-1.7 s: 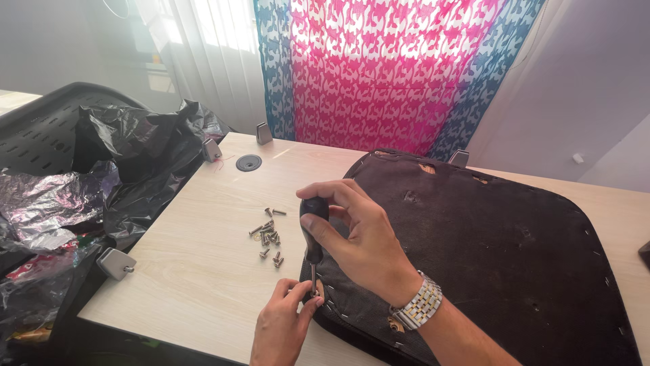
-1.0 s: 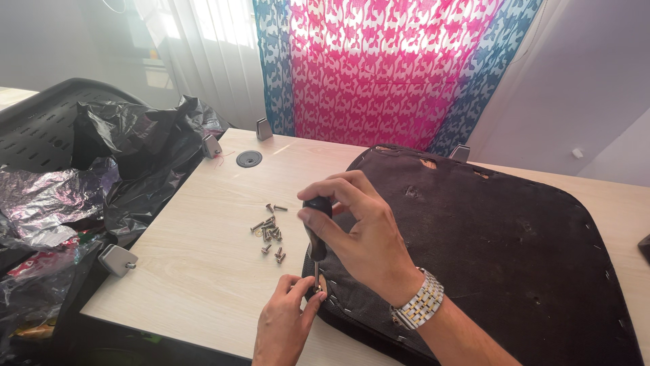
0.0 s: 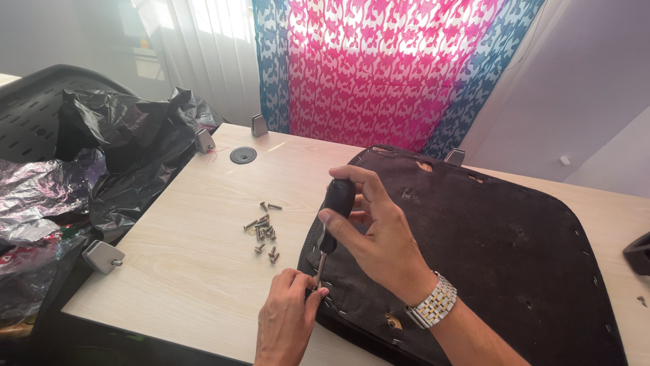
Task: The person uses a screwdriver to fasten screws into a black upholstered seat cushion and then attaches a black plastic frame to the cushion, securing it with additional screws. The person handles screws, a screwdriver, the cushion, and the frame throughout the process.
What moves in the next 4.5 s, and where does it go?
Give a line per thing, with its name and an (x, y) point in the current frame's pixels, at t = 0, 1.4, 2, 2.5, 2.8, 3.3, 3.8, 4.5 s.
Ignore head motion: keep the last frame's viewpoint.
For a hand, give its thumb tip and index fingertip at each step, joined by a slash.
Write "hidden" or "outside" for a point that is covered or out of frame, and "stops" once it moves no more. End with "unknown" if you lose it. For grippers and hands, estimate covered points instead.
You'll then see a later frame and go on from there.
black-handled screwdriver: (331, 229) (424, 265) (445, 313) outside outside outside outside (324, 201)
black upholstered seat cushion: (462, 259) (446, 256) (442, 271) (444, 279) (458, 282) (459, 274) (457, 283) (451, 247)
small metal screw: (316, 290) (264, 263) (264, 263) (264, 263) (264, 263) (264, 263) (264, 263) hidden
left hand: (328, 287)/(314, 281) (330, 258)/(307, 261) (330, 319)/(301, 305) (325, 278)/(307, 279) (357, 317)/(332, 320) (349, 283)/(323, 305) (357, 334)/(327, 361) (305, 241)/(304, 233)
right hand: (322, 215)/(332, 173) (462, 261)/(474, 267) (494, 303)/(497, 298) outside outside (564, 323)/(587, 325) (556, 298)/(574, 290) (327, 185)/(345, 166)

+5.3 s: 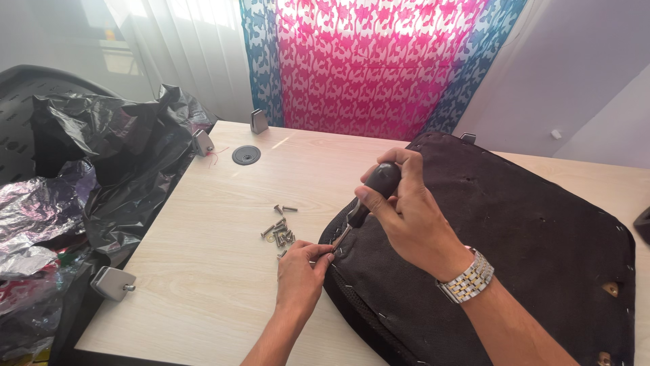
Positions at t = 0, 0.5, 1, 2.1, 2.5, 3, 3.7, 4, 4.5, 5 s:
black-handled screwdriver: (361, 211) (329, 212) (336, 211) (344, 206) (346, 210) (346, 204) (352, 210) (346, 215) stops
left hand: (331, 255)/(331, 249) (331, 255)/(329, 249) (332, 255)/(330, 249) (333, 258)/(333, 250) (344, 237)/(350, 231) (347, 236)/(343, 233) (364, 220)/(360, 217) (361, 237)/(344, 219) (344, 261)/(336, 246) (345, 258)/(338, 246)
right hand: (363, 190)/(381, 164) (325, 217)/(308, 179) (323, 197)/(321, 168) (340, 140)/(337, 161) (336, 148)/(340, 176) (341, 148)/(334, 164) (337, 160)/(351, 191) (332, 165)/(344, 190) (351, 143)/(345, 186) (326, 167)/(342, 198)

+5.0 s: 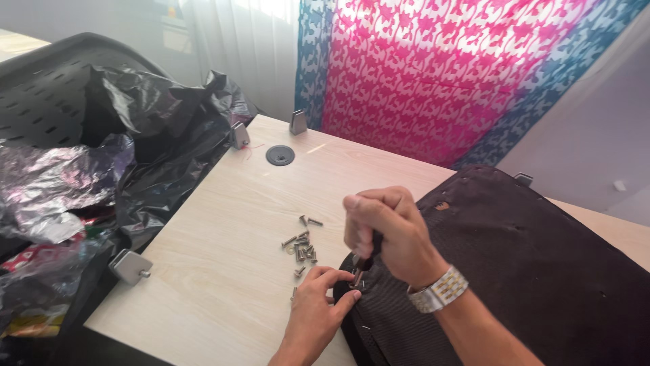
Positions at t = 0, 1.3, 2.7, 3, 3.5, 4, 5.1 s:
black-handled screwdriver: (367, 255) (377, 244) (371, 257) (371, 258) (375, 272) (372, 278) (385, 273)
right hand: (357, 197)/(369, 235) (382, 216)/(387, 194) (380, 224)/(381, 205) (383, 221)/(386, 202) (396, 248)/(388, 225) (382, 257)/(385, 232) (366, 246)/(379, 230)

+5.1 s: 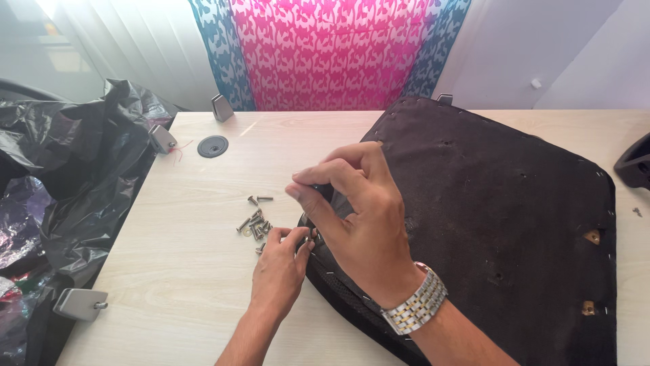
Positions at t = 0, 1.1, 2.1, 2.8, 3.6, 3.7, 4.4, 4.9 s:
black-handled screwdriver: (316, 206) (320, 190) (315, 197) (312, 202) (313, 200) (308, 193) (314, 187) (311, 193)
right hand: (292, 188)/(299, 171) (304, 182)/(305, 168) (308, 167)/(307, 151) (294, 177)/(298, 152) (295, 175)/(298, 149) (305, 173)/(301, 144) (293, 174)/(304, 149) (305, 165)/(304, 149)

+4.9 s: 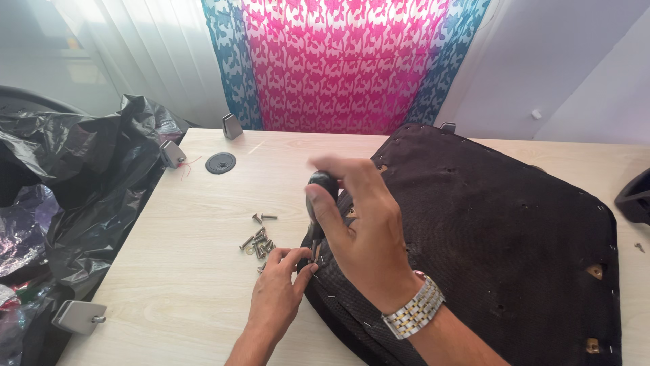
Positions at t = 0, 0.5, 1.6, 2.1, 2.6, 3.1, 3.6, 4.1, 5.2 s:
right hand: (312, 191)/(311, 175) (327, 180)/(324, 165) (321, 172)/(315, 158) (314, 177)/(306, 162) (314, 174)/(305, 156) (333, 182)/(317, 156) (304, 187)/(302, 169) (303, 194)/(309, 173) (316, 175)/(304, 159)

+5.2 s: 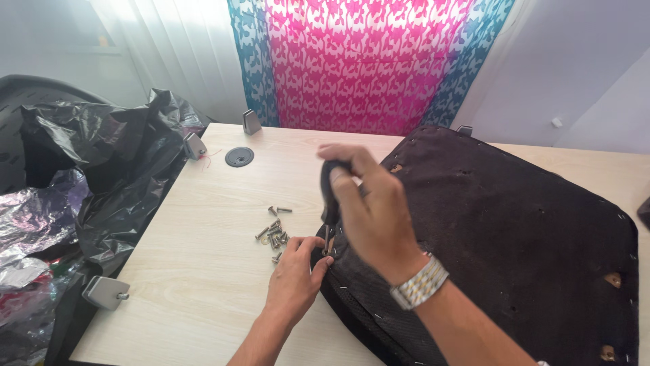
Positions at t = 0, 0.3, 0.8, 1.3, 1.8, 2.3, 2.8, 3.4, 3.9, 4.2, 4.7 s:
left hand: (331, 261)/(320, 242) (347, 265)/(313, 223) (346, 270)/(314, 224) (333, 256)/(319, 229) (327, 257)/(321, 248) (320, 256)/(316, 247) (322, 257)/(316, 248) (326, 263)/(318, 250) stops
right hand: (332, 170)/(321, 155) (345, 162)/(341, 144) (336, 173)/(324, 154) (332, 165)/(326, 142) (340, 160)/(332, 138) (334, 176)/(323, 164) (324, 172)/(324, 157) (333, 170)/(322, 166) (345, 162)/(328, 158) (331, 163)/(325, 153) (323, 168)/(314, 154)

